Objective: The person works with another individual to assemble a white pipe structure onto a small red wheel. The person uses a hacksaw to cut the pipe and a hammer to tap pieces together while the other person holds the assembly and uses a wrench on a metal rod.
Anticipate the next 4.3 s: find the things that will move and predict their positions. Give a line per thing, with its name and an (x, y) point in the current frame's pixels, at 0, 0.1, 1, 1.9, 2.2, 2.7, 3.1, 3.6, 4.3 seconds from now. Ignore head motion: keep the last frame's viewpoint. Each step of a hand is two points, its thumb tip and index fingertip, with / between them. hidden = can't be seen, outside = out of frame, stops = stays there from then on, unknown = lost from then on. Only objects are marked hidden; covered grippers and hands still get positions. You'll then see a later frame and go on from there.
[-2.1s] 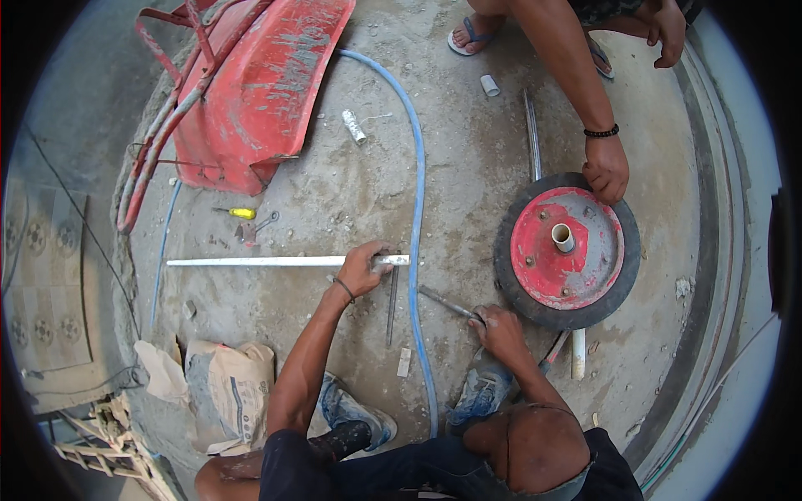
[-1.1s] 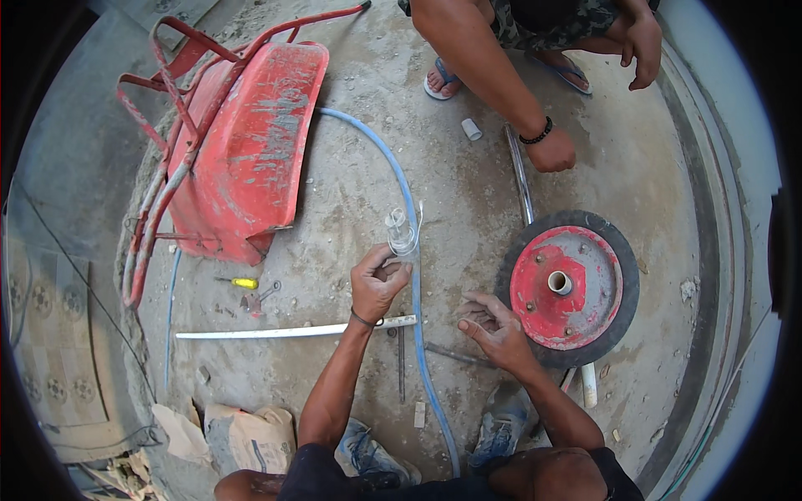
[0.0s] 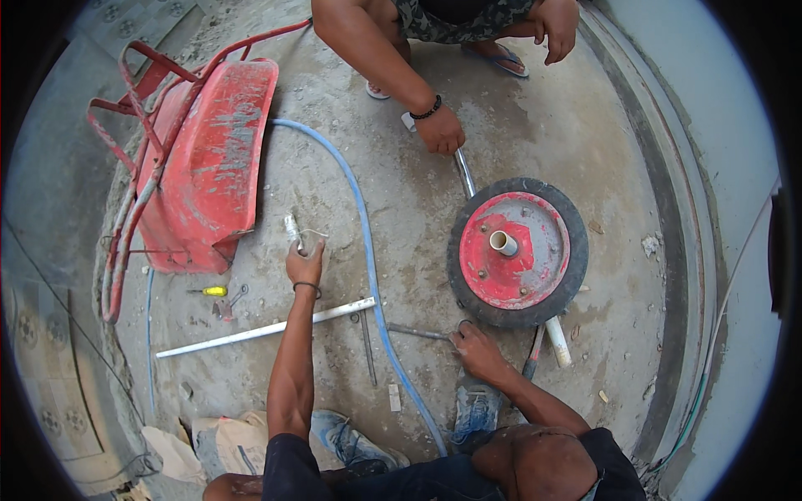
red wheel with black tire: (516, 252) (516, 252) (516, 252) (470, 249) (420, 251) (444, 251) (447, 249) (460, 250) (460, 251)
L-shaped white pipe with gray elbow: (556, 337) (556, 337) (556, 337) (525, 264) (507, 262) (503, 253) (503, 254) (510, 256) (510, 255)
short metal axle rod: (420, 332) (422, 331) (472, 355) (348, 313) stops
left hand: (319, 243)/(302, 248) (343, 255)/(326, 250) (455, 373)/(458, 347) (439, 254)/(436, 242) (402, 269)/(404, 255) (416, 250)/(418, 242) (417, 253)/(413, 240) (431, 259)/(425, 251) (433, 258)/(437, 256)
right hand: (461, 349)/(455, 336) (461, 347)/(455, 335) (478, 349)/(480, 356) (477, 304)/(517, 277) (415, 334)/(458, 280) (486, 263)/(491, 233) (493, 259)/(481, 239) (492, 266)/(484, 238) (495, 266)/(487, 243)

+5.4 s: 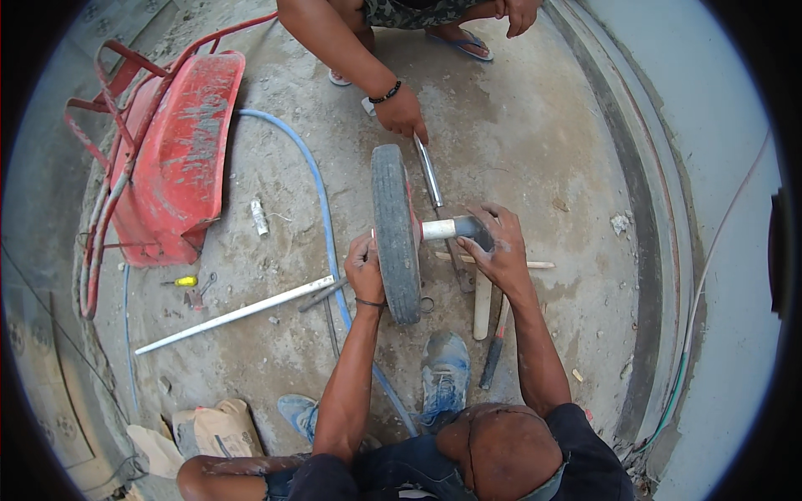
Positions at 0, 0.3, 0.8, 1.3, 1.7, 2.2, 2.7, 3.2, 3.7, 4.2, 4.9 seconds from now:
red wheel with black tire: (396, 234) (383, 236) (392, 233) (341, 252) (267, 348) (274, 372) (312, 365) (301, 389) (305, 389) (303, 391) (297, 396)
L-shaped white pipe with gray elbow: (474, 230) (468, 231) (478, 230) (430, 226) (324, 297) (341, 351) (372, 370) (352, 377) (360, 378) (358, 377) (348, 381)
left hand: (376, 241)/(379, 236) (366, 242)/(372, 237) (368, 239)/(374, 234) (334, 263)/(341, 258) (267, 357)/(271, 349) (274, 381)/(276, 375) (297, 381)/(296, 375) (296, 400)/(297, 395) (299, 402)/(300, 397) (298, 403)/(298, 399) (285, 407)/(283, 400)
right hand: (465, 239)/(472, 211) (525, 351)/(485, 331) (486, 335)/(504, 303) (407, 238)/(423, 215) (308, 322)/(303, 292) (297, 370)/(297, 348) (328, 368)/(325, 344) (322, 391)/(321, 370) (327, 391)/(323, 370) (322, 394)/(318, 372) (321, 400)/(317, 376)

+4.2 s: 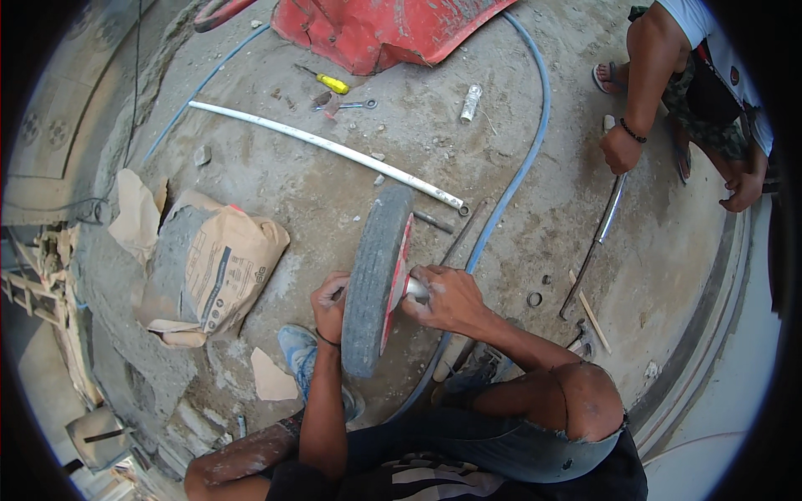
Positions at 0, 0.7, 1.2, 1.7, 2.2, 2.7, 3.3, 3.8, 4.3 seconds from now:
red wheel with black tire: (377, 281) (372, 282) (376, 282) (374, 282) (335, 265) (347, 258) (378, 270) (381, 272) (405, 275)
L-shaped white pipe with gray elbow: (446, 311) (439, 308) (444, 308) (442, 308) (426, 282) (452, 267) (463, 302) (455, 299) (458, 328)
left hand: (353, 285)/(357, 282) (344, 281)/(347, 272) (351, 288)/(352, 271) (339, 283)/(327, 247) (303, 248)/(294, 225) (332, 223)/(320, 202) (389, 251)/(366, 230) (358, 267)/(355, 255) (372, 285)/(370, 269)
right hand: (409, 302)/(415, 277) (403, 307)/(412, 281) (407, 305)/(417, 284) (405, 306)/(416, 283) (413, 297)/(424, 277) (434, 281)/(441, 259) (419, 289)/(423, 270) (420, 292)/(422, 273) (432, 298)/(426, 276)

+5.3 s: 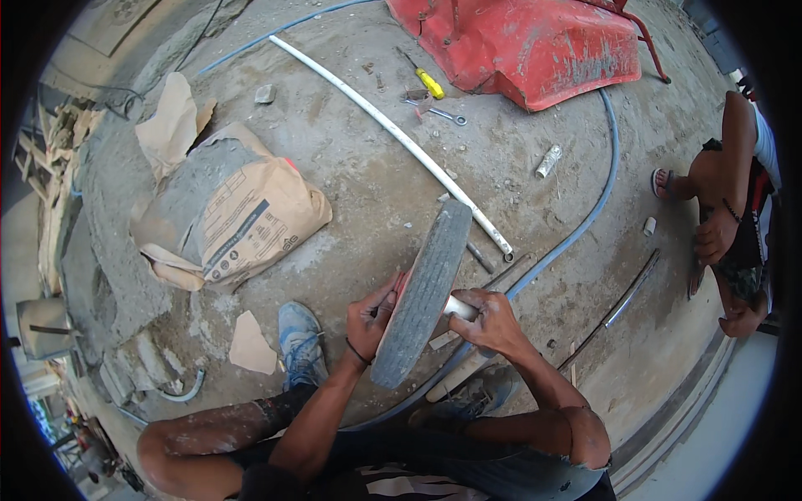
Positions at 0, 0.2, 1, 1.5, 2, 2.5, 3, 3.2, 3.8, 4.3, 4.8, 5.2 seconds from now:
red wheel with black tire: (422, 293) (439, 301) (424, 281) (412, 242) (463, 282) (483, 291) (478, 288) (480, 288) (473, 287) (461, 292) (448, 297) (418, 292)
L-shaped white pipe with gray elbow: (481, 341) (473, 359) (488, 333) (515, 274) (482, 285) (452, 294) (446, 289) (449, 290) hidden hidden (499, 339) (500, 320)
left hand: (394, 296)/(397, 278) (402, 302)/(402, 284) (393, 280)/(396, 265) (387, 244)/(395, 238) (421, 291)/(415, 273) (445, 303)/(427, 281) (433, 302)/(418, 282) (437, 303)/(422, 282) (423, 302)/(417, 284) (416, 301)/(410, 284) (411, 300)/(404, 281) (399, 307)/(394, 287)
right hand: (452, 322)/(450, 300) (462, 326)/(457, 304) (453, 302)/(450, 283) (452, 260)/(456, 247) (496, 298)/(488, 275) (520, 319)/(516, 293) (519, 318)/(518, 292) (519, 319)/(519, 294) (506, 313)/(509, 289) (487, 314)/(482, 285) (471, 312)/(467, 282) (462, 312)/(462, 283)

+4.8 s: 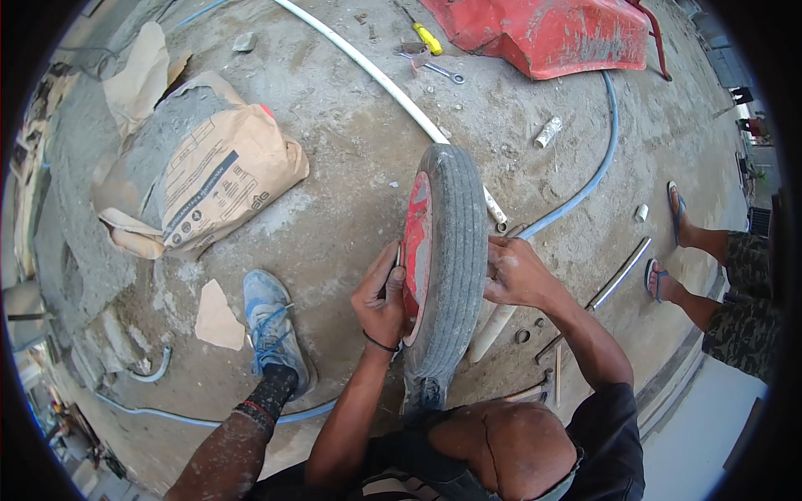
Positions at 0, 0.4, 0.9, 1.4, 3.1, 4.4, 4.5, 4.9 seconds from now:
red wheel with black tire: (442, 266) (425, 258) (433, 259) (354, 238) (340, 227) stops
L-shaped white pipe with gray elbow: (499, 316) (498, 294) (497, 297) (555, 276) (475, 295) (389, 300) stops
left hand: (402, 268)/(394, 246) (387, 275)/(381, 252) (396, 273)/(379, 242) (300, 249)/(300, 235) (489, 259)/(488, 236) (402, 256)/(406, 251) stops
right hand: (470, 284)/(465, 251) (459, 284)/(459, 251) (460, 289)/(461, 258) (539, 279)/(535, 251) (501, 262)/(502, 243) (547, 294)/(547, 290) (550, 305)/(551, 300) (565, 311)/(569, 308)

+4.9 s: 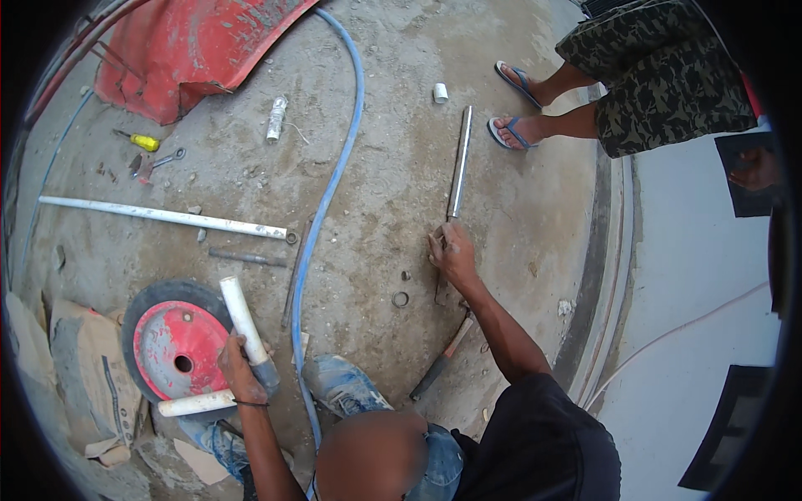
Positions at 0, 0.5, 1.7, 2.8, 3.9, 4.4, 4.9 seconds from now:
L-shaped white pipe with gray elbow: (262, 372) (266, 370) (275, 370) (282, 370) (280, 367) (281, 369) (251, 372)
small dark nail: hidden hidden (255, 333) (274, 331) (291, 319) (280, 331) (333, 270)
left hand: (236, 336)/(246, 324) (241, 335)/(254, 323) (255, 335)/(264, 325) (264, 332)/(270, 319) (260, 330)/(268, 318) (264, 332)/(266, 314) (218, 336)/(232, 312)
right hand: (437, 239)/(439, 234) (511, 221)/(510, 221) (281, 339)/(259, 326) (290, 342)/(271, 329) (288, 327)/(282, 319) (271, 332)/(265, 324) (321, 274)/(325, 273)

